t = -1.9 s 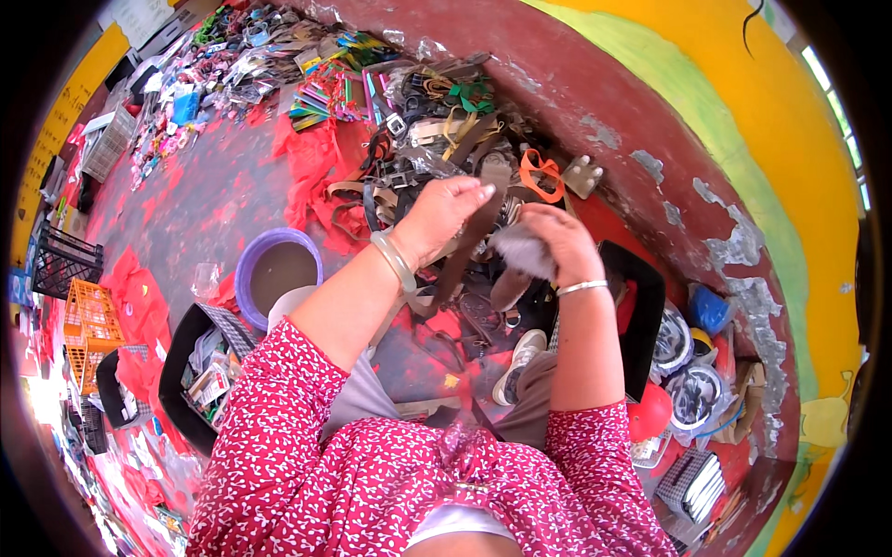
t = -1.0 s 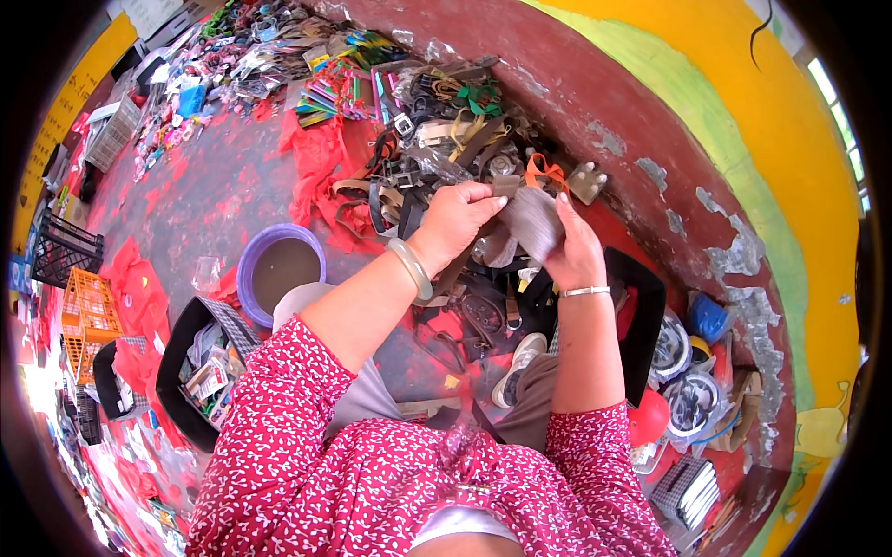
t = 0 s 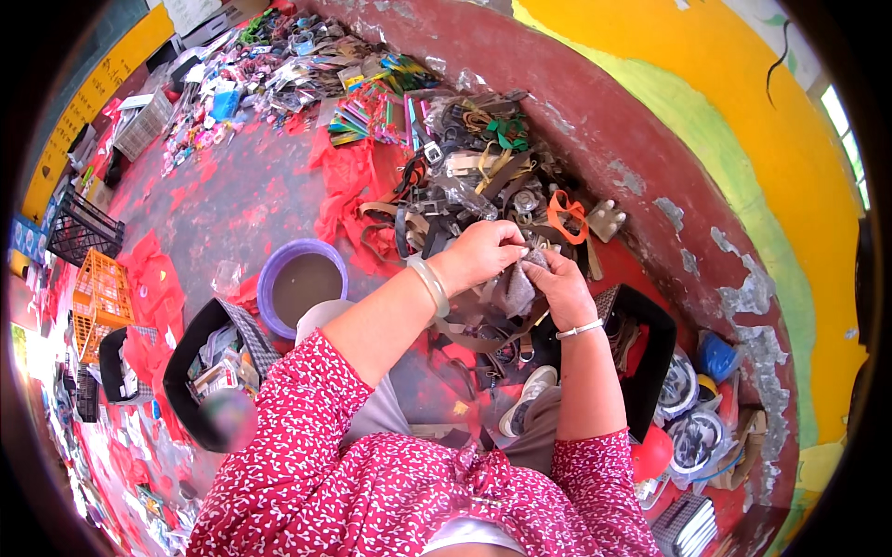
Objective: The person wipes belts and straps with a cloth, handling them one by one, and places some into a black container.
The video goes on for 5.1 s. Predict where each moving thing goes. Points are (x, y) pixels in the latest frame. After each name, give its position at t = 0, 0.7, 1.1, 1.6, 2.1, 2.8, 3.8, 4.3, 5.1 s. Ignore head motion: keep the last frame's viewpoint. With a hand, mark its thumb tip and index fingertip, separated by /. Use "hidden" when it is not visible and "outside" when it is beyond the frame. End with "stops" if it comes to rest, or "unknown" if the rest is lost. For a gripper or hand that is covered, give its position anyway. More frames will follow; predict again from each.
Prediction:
brown canvas belt: (474, 306) (469, 323) (489, 323) (502, 242) (538, 226) (516, 205) (523, 207) (455, 219) (523, 197)
grey wiping cloth: (519, 284) (525, 289) (526, 300) (521, 308) (515, 272) (510, 281) (517, 279) (478, 300) (507, 259)
left hand: (524, 256)/(524, 253) (533, 246)/(529, 248) (529, 244)/(527, 246) (459, 181)/(462, 187) (504, 225)/(507, 245) (525, 208)/(533, 228) (532, 212)/(542, 234) (422, 138)/(442, 147) (458, 157)/(506, 187)
right hand: (526, 264)/(521, 258) (525, 262)/(517, 259) (524, 274)/(517, 271) (518, 305)/(514, 304) (533, 246)/(523, 248) (516, 254)/(505, 253) (524, 252)/(513, 250) (479, 302)/(470, 301) (528, 253)/(507, 248)

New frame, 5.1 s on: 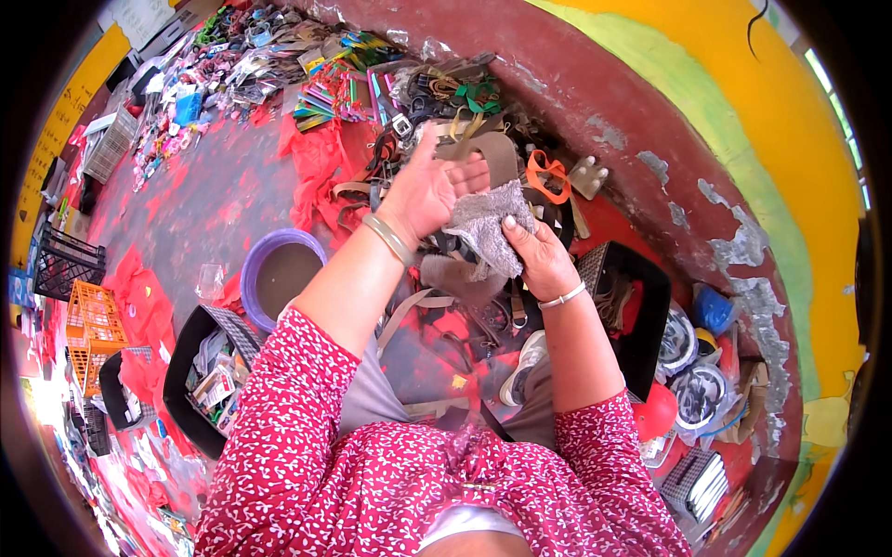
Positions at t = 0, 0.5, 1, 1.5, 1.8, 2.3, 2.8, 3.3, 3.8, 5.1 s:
brown canvas belt: (499, 160) (481, 164) (394, 186) (436, 171) (449, 277) (452, 168) (368, 204) (421, 185) (505, 211) (442, 202)
grey wiping cloth: (488, 227) (481, 220) (460, 271) (491, 275) (465, 227) (450, 221) (448, 301) (520, 283) (538, 208) (566, 228)
left hand: (425, 125)/(480, 151) (479, 149)/(499, 168) (322, 91)/(343, 93) (320, 128)/(360, 139) (454, 172)/(479, 208) (445, 148)/(466, 163) (294, 118)/(317, 116) (315, 117)/(339, 122) (523, 217)/(511, 209) (446, 180)/(455, 165)
right hand: (509, 219)/(486, 216) (489, 223)/(477, 223) (466, 294)/(469, 292) (498, 277)/(482, 276) (473, 220)/(457, 220) (452, 231)/(441, 234) (450, 321)/(454, 317) (529, 279)/(510, 286) (569, 198)/(546, 185) (602, 201)/(585, 192)

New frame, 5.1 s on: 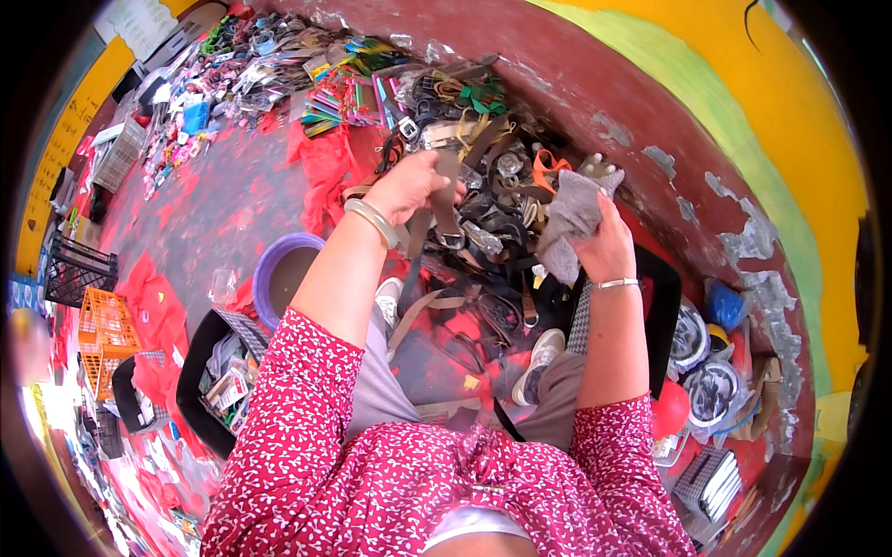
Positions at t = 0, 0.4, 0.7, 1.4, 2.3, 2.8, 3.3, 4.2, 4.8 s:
brown canvas belt: (445, 202) (483, 283) (466, 285) (477, 253) (449, 274) (464, 243) (441, 268) (461, 276) (467, 280)
grey wiping cloth: (569, 223) (492, 220) (494, 242) (510, 237) (500, 251) (503, 253) (489, 255) (512, 254) (502, 251)
left hand: (447, 180)/(457, 165) (480, 277)/(481, 268) (474, 243)/(466, 228) (466, 262)/(471, 252) (484, 227)/(489, 206) (495, 215)/(500, 198) (492, 211)/(493, 197) (518, 201)/(520, 194) (510, 189)/(504, 183)
right hand: (603, 195)/(586, 186) (516, 230)/(497, 225) (514, 247)/(485, 239) (511, 257)/(502, 246) (508, 231)/(503, 228) (512, 220)/(498, 216) (505, 227)/(487, 223) (525, 224)/(510, 221) (507, 215)/(497, 217)

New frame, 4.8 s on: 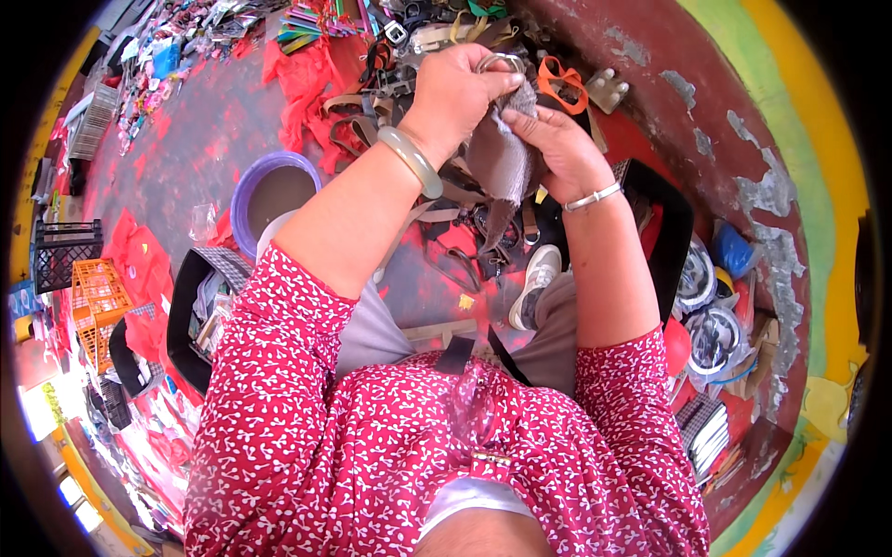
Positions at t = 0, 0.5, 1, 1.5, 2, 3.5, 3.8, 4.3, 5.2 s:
brown canvas belt: (460, 188) (497, 87) (421, 102) (496, 98) (480, 90) (436, 65) (491, 170) (461, 72) (424, 157)
grey wiping cloth: (505, 153) (502, 162) (533, 219) (541, 149) (493, 151) (550, 174) (484, 132) (481, 139) (581, 269)
left hand: (514, 80)/(506, 75) (496, 59)/(491, 51) (310, 22)/(306, 18) (404, 42)/(418, 74) (478, 51)/(502, 65) (320, 32)/(365, 41) (493, 64)/(518, 92) (449, 27)/(472, 49) (250, 42)/(271, 39)
right hand: (511, 110)/(498, 112) (511, 125)/(503, 132) (530, 213)/(531, 215) (558, 116)/(544, 115) (495, 109)/(485, 113) (558, 178)/(537, 176) (489, 102)/(478, 106) (470, 114)/(464, 126) (578, 295)/(586, 294)

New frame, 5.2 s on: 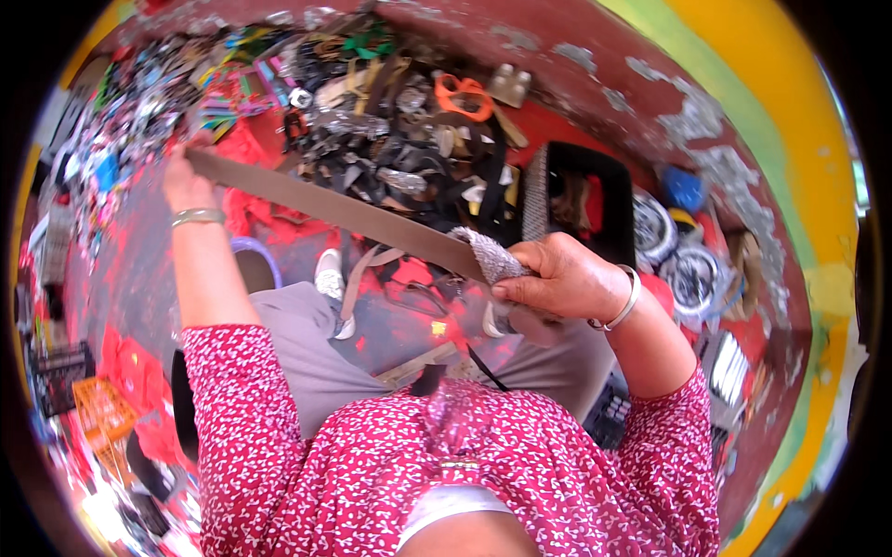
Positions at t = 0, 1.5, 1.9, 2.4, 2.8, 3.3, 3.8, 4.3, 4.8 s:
brown canvas belt: (341, 212) (330, 160) (384, 161) (511, 247) (516, 236) (517, 213) (377, 185) (409, 186) (433, 197)
grey wiping cloth: (499, 265) (630, 371) (610, 381) hidden hidden hidden hidden hidden hidden
left hand: (179, 144)/(196, 137) (301, 97)/(319, 99) (364, 111)/(396, 124) unknown
right hand: (501, 288)/(514, 285) (635, 396)/(643, 377) (613, 400)/(611, 394) (546, 273)/(554, 186) (456, 313)/(439, 301) (507, 137)/(484, 105) (421, 298)/(388, 294) (439, 169)/(419, 128) (473, 154)/(456, 140)

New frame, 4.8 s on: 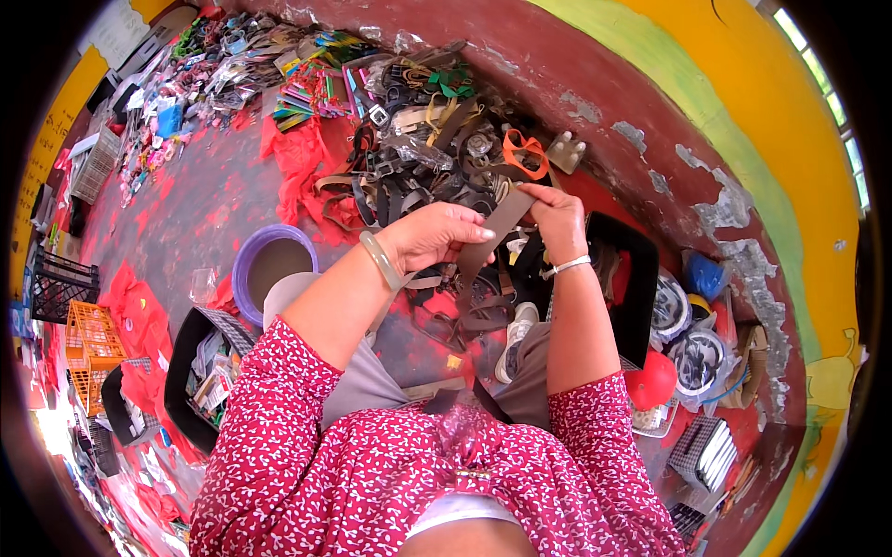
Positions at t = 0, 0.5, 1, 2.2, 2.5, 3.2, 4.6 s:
brown canvas belt: (491, 234) (478, 196) (485, 199) (421, 177) (393, 192) (476, 218) (481, 191)
left hand: (489, 232)/(496, 229) (470, 178)/(475, 171) (468, 164)/(476, 167) (385, 124)/(399, 120) (298, 116)/(308, 108) (472, 194)/(486, 200) (484, 194)/(496, 183)
right hand: (531, 205)/(518, 189) (497, 207)/(485, 201) (488, 208)/(477, 205) (467, 238)/(463, 235) (497, 289)/(497, 277) (515, 204)/(511, 188) (510, 184)/(506, 184)

